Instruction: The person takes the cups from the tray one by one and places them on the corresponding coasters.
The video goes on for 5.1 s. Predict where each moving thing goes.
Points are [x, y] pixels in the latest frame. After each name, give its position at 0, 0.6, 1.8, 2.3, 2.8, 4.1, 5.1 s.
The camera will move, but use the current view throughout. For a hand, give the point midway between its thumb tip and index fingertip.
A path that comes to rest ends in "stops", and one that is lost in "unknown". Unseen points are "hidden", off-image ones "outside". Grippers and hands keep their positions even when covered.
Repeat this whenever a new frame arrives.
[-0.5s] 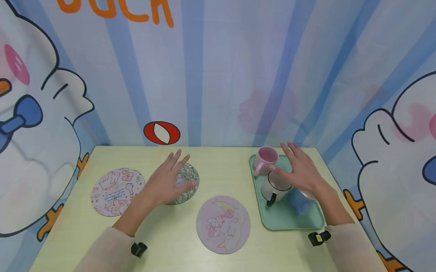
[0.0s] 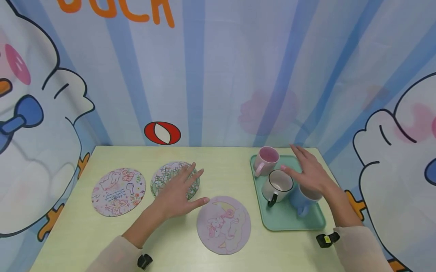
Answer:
left hand: [206, 181] [214, 195] [228, 223] [231, 235] [232, 242] [228, 232] [228, 230]
right hand: [282, 155] [289, 156] [298, 160] [299, 164] [300, 168] [298, 175] [300, 174]

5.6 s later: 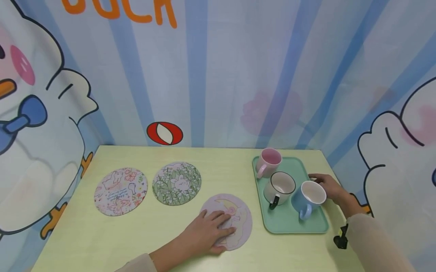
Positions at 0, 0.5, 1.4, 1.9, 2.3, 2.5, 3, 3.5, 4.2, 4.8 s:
purple unicorn coaster: [225, 222] [225, 220] [225, 218] [226, 216] [225, 214] [226, 214] [226, 211] [226, 210] [226, 207] [226, 204]
left hand: [230, 230] [230, 229] [230, 227] [230, 223] [231, 222] [231, 221] [231, 218] [231, 217] [234, 213] [233, 209]

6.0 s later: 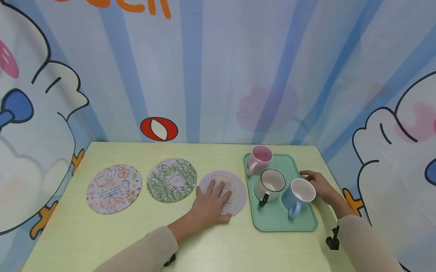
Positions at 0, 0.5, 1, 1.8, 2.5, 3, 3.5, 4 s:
purple unicorn coaster: [222, 193] [223, 191] [222, 189] [223, 186] [223, 184] stops
left hand: [230, 198] [230, 195] [230, 194] [230, 190] [230, 188] stops

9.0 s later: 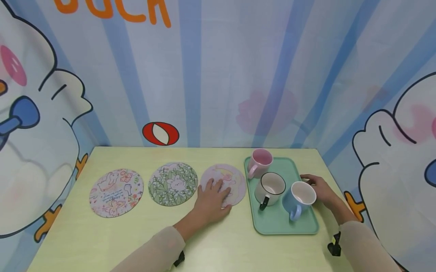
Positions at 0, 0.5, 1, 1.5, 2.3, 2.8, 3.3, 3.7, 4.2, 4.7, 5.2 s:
left hand: [229, 192] [229, 193] [230, 193] [233, 191] [238, 185] [241, 177] [243, 170] [243, 166] [249, 166] [251, 167] [252, 169]

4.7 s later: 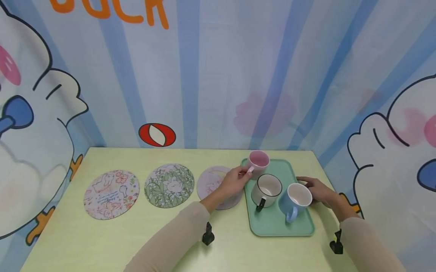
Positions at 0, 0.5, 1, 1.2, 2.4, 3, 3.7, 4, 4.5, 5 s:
pink mug: [258, 164] [258, 164] [258, 164] [258, 164] [258, 164] [258, 165] [258, 162] [256, 161] [253, 164] [247, 166]
left hand: [248, 169] [249, 170] [250, 170] [250, 169] [251, 170] [250, 169] [250, 167] [248, 166] [243, 170] [238, 172]

